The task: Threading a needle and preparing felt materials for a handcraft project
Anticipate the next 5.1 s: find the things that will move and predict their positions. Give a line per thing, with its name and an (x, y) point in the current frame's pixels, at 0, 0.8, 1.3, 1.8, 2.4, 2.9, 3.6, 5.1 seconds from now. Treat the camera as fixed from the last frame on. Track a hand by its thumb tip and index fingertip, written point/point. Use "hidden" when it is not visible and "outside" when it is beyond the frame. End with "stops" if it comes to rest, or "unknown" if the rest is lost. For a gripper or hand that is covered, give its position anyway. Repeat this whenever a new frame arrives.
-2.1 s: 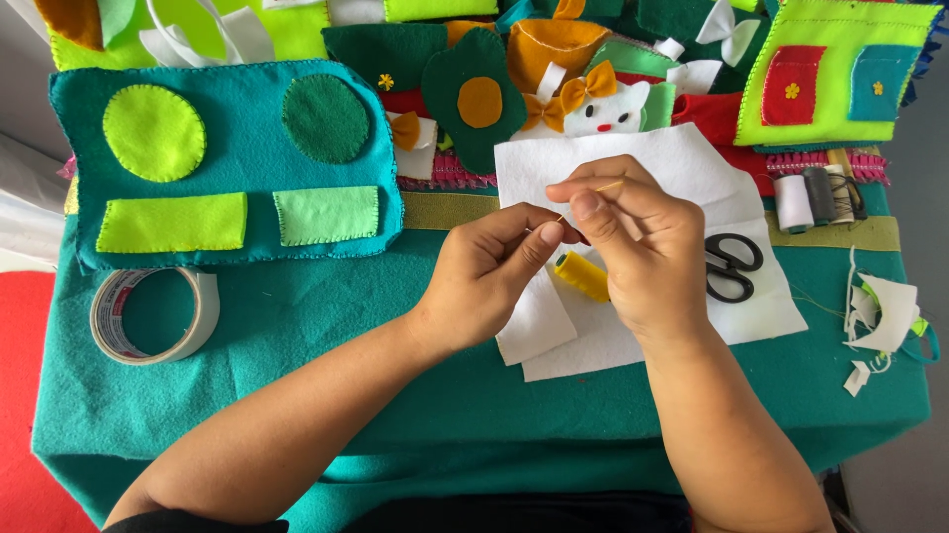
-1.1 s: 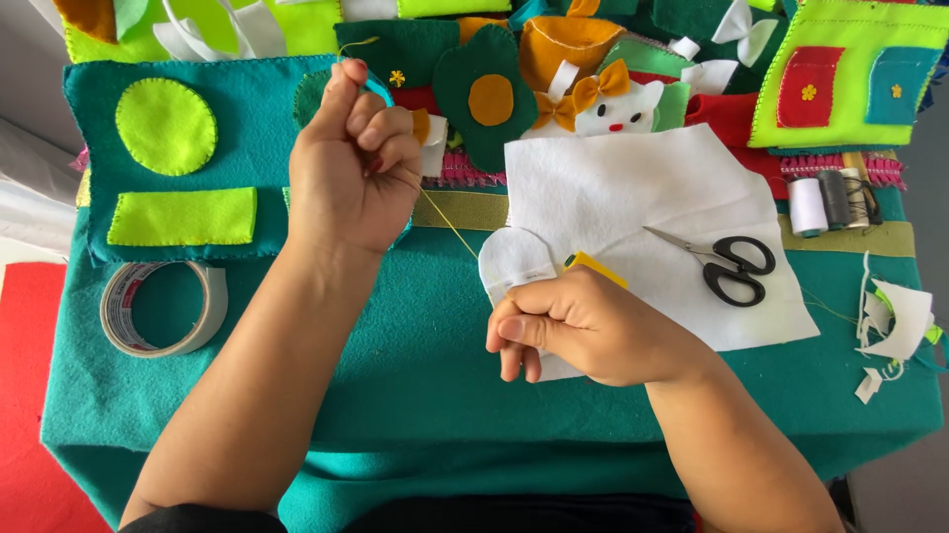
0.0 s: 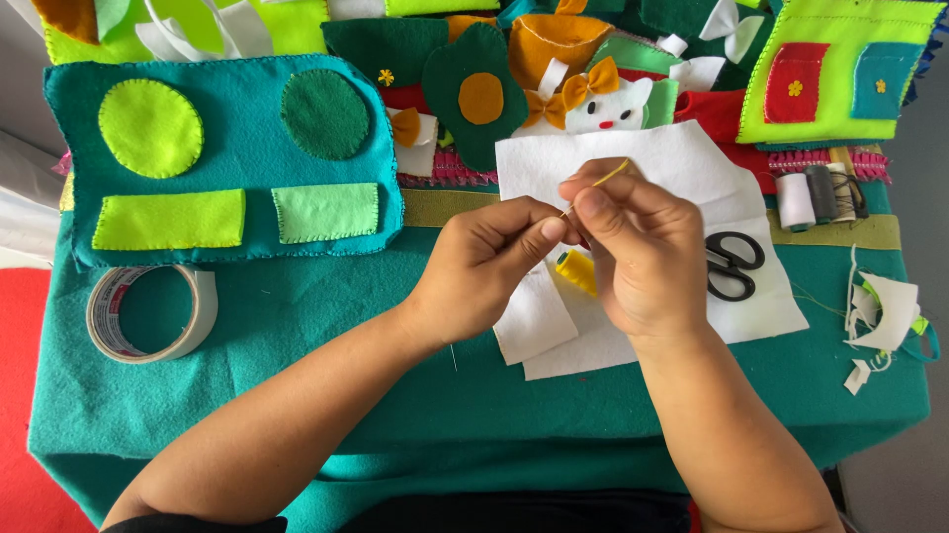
length of yellow thread: (593, 187) (545, 206) (564, 212) (538, 224) (549, 216) (550, 228) (564, 232) (524, 227)
left hand: (563, 208)/(584, 226) (537, 206)/(570, 230) (548, 215)/(551, 178) (530, 198)/(510, 262) (540, 224)/(542, 232) (534, 236)/(541, 240) (552, 232)/(553, 231) (516, 188)/(533, 195)
right hand: (584, 196)/(569, 189) (557, 210)/(555, 207) (578, 200)/(574, 195) (555, 216)/(552, 208) (560, 214)/(562, 207) (558, 225)/(563, 217) (585, 226)/(577, 222) (544, 243)/(540, 260)

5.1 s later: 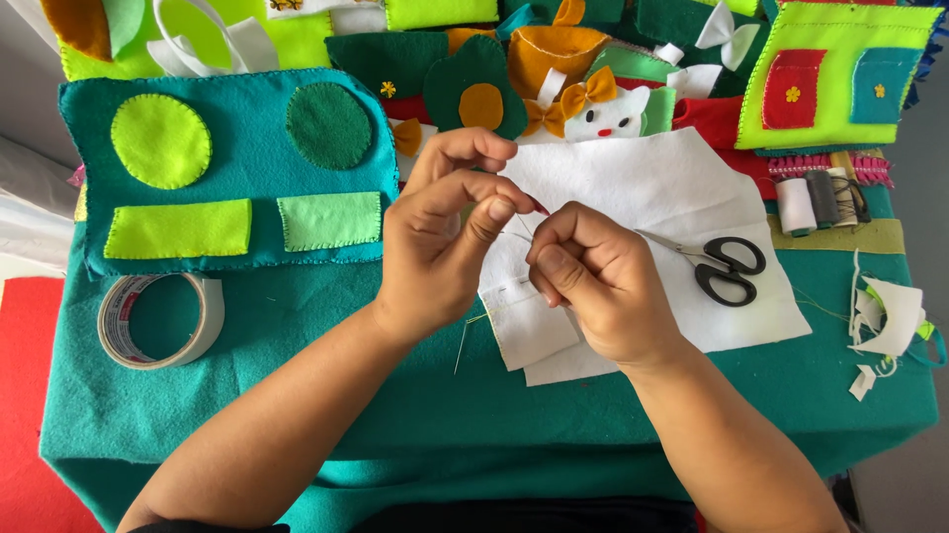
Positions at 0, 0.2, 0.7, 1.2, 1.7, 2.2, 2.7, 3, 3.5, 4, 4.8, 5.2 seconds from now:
length of yellow thread: (519, 234) (515, 226) (511, 216) (535, 244) (544, 235) (548, 231) (557, 222) (570, 232) (575, 247) (576, 235) (551, 220) (547, 225)
left hand: (509, 196)/(527, 202) (486, 174)/(510, 185) (506, 184)/(528, 189) (529, 209)/(515, 130) (540, 228)/(521, 134) (547, 228)/(519, 141) (549, 228)/(557, 244) (559, 246)/(564, 267) (562, 248)/(587, 254) (560, 245)/(580, 244) (541, 211)/(560, 224) (548, 232)/(548, 233)
right hand: (539, 249)/(536, 267) (536, 252)/(532, 266) (525, 234)/(522, 217) (583, 203)/(568, 200) (555, 235)/(557, 225) (561, 225)/(559, 222) (575, 219)/(568, 221) (589, 214)/(572, 223) (656, 184)/(624, 205) (594, 219)/(584, 206) (565, 215)/(567, 212) (564, 212)/(561, 211)

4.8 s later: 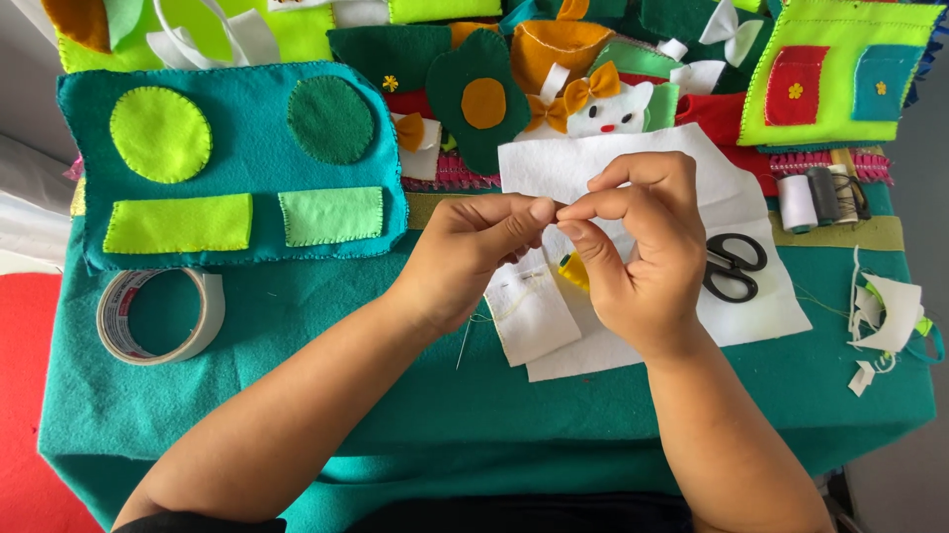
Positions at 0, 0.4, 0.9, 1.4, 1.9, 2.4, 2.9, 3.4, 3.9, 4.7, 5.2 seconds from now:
length of yellow thread: (556, 216) (552, 221) (554, 231) (556, 229) (560, 221) (568, 231) (558, 229) (555, 232) (562, 234) (560, 222) (566, 228)
left hand: (546, 208)/(565, 221) (553, 228)/(553, 229) (556, 241)/(553, 238) (556, 234)/(551, 235) (554, 224)/(548, 226) (558, 239)/(556, 239) (552, 234)/(550, 237) (549, 230)/(547, 235) (555, 239)/(555, 239) (549, 220)/(549, 223) (553, 225)/(561, 213)
right hand: (571, 211)/(572, 209) (570, 208)/(566, 207) (566, 218)/(567, 212) (575, 217)/(569, 218) (580, 215)/(569, 227) (586, 217)/(579, 222) (576, 225)/(566, 218) (568, 232)/(564, 219) (568, 227)/(572, 218) (584, 214)/(572, 224) (577, 205)/(565, 210)

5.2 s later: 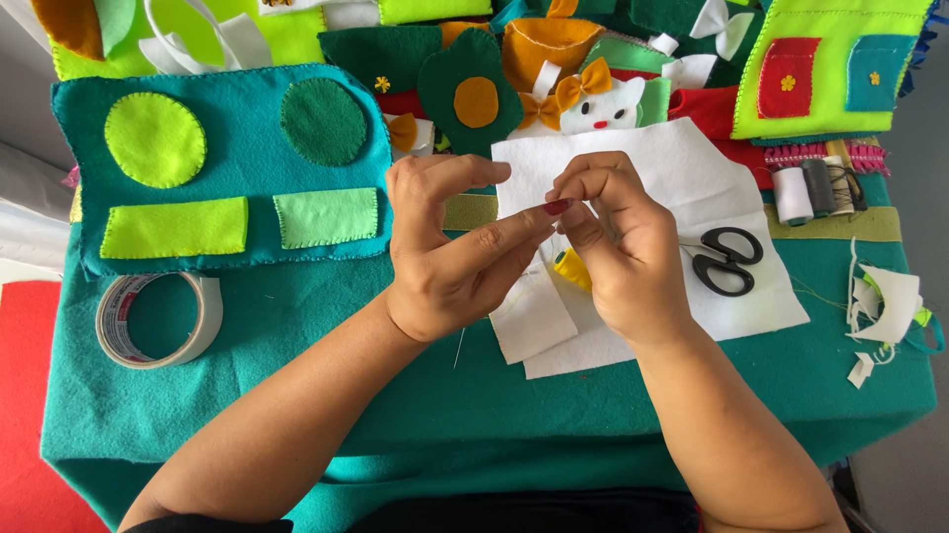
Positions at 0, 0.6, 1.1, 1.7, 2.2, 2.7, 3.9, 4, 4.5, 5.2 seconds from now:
small pinned white felt piece with rounded top: (529, 311) (529, 311) (529, 311) (529, 311) (529, 311) (529, 311) (529, 311) (529, 311) (547, 324) (549, 235)
sewing needle: (460, 346) (460, 346) (460, 346) (460, 346) (460, 346) (460, 346) hidden hidden (885, 135) (704, 199)
length of yellow thread: (558, 224) (553, 220) (550, 224) (533, 219) (534, 190) (529, 180) (532, 176) (549, 167) (631, 209) (599, 225)
left hand: (544, 221)/(552, 209) (544, 215)/(554, 197) (548, 226)/(551, 197) (529, 202)/(540, 192) (465, 133)/(477, 143) (538, 194)/(533, 185) (385, 98)/(404, 146) (389, 100)/(406, 148) (579, 357)/(548, 306) (539, 280)/(528, 244)
right hand: (568, 201)/(557, 206) (562, 208)/(544, 200) (562, 220)/(544, 220) (539, 223)/(538, 229) (542, 216)/(541, 224) (532, 215)/(532, 223) (715, 260)/(707, 256) (762, 261)/(775, 246) (841, 147)/(842, 127) (602, 234)/(579, 234)

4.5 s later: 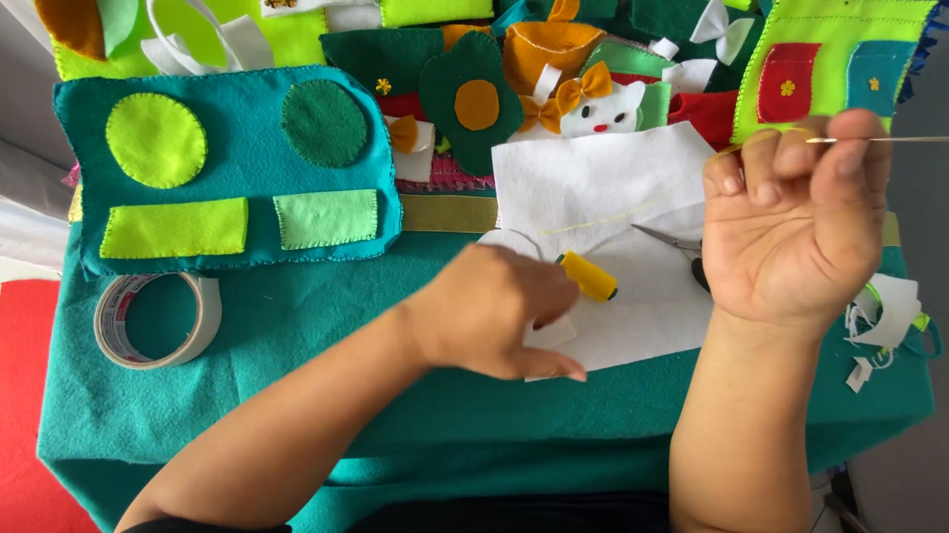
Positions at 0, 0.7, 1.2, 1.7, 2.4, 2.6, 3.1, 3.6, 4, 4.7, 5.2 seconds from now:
small pinned white felt piece with rounded top: (546, 326) (549, 238) (578, 163) (556, 215) (568, 168) (575, 174) (576, 180) (584, 181) (575, 177) (569, 235) (558, 258)
sewing needle: (882, 139) (693, 206) (595, 241) (573, 246) (546, 251) (539, 253) (540, 256) (538, 258) (549, 247) (579, 216) hidden
length of yellow thread: (630, 212) (598, 227) (573, 239) hidden hidden hidden hidden hidden hidden (564, 251) (597, 225)
left hand: (578, 359)/(547, 308) (538, 282)/(527, 246) (537, 230)/(546, 201) (515, 241)/(544, 237) (532, 223)/(538, 212) (537, 230)/(548, 218) (536, 236)/(547, 225) (535, 235)/(547, 227) (536, 227)/(536, 233) (553, 230)/(570, 214) (562, 242)/(558, 241)
right hand: (839, 150)/(840, 131) (601, 236)/(579, 236) (617, 214)/(608, 198) (598, 207)/(589, 205) (553, 257)/(548, 259) (548, 262)/(549, 265) (546, 262)/(550, 263) (546, 263)/(548, 263) (559, 246)/(579, 225) (590, 214)/(593, 218) (562, 226)/(557, 215)

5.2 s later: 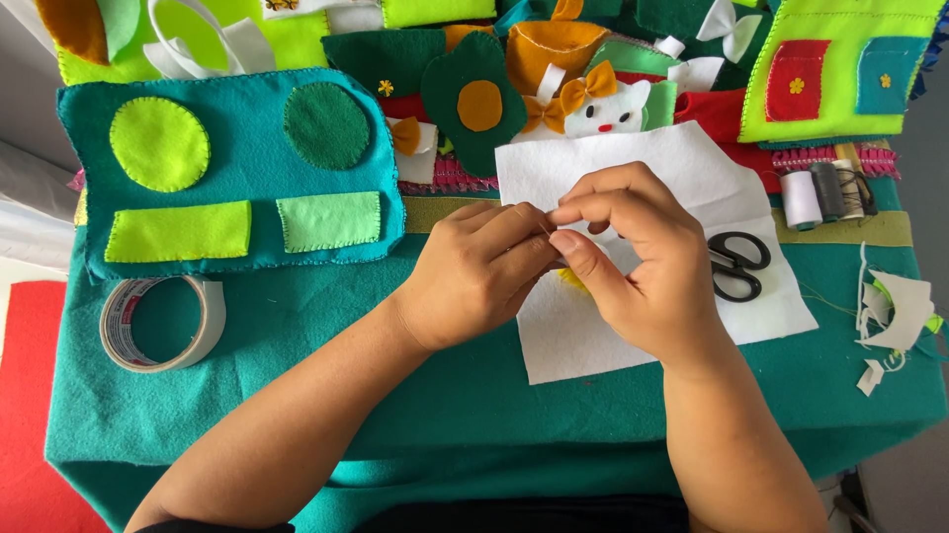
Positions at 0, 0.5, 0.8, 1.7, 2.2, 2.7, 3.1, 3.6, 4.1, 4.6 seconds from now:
small pinned white felt piece with rounded top: (558, 264) (562, 264) (567, 251) (551, 254) (554, 259) (556, 218) (561, 199) (557, 196) (553, 181) (544, 179)
sewing needle: hidden hidden hidden (566, 211) (560, 221) (553, 236) (548, 248) (550, 249) (555, 243) (560, 237)
length of yellow thread: (599, 228) (631, 203) (649, 189) (566, 214) (560, 221) (547, 196) (561, 205) (569, 198) (569, 175) (575, 181)
left hand: (564, 244)/(559, 244) (560, 249)/(564, 241) (554, 242)/(580, 234) (548, 238)/(567, 225) (555, 244)/(571, 231) (534, 212)/(547, 196) (545, 230)/(548, 211) (547, 231)/(552, 216) (543, 219)/(552, 206) (537, 224)/(550, 215)
right hand: (563, 229)/(558, 218) (587, 242)/(595, 238) (890, 155)/(870, 146) (593, 205)/(580, 204) (595, 204)/(574, 215) (599, 238)/(592, 237) (558, 269)/(553, 277) (562, 268)/(553, 276) (561, 257)/(558, 266) (564, 247)/(582, 243)

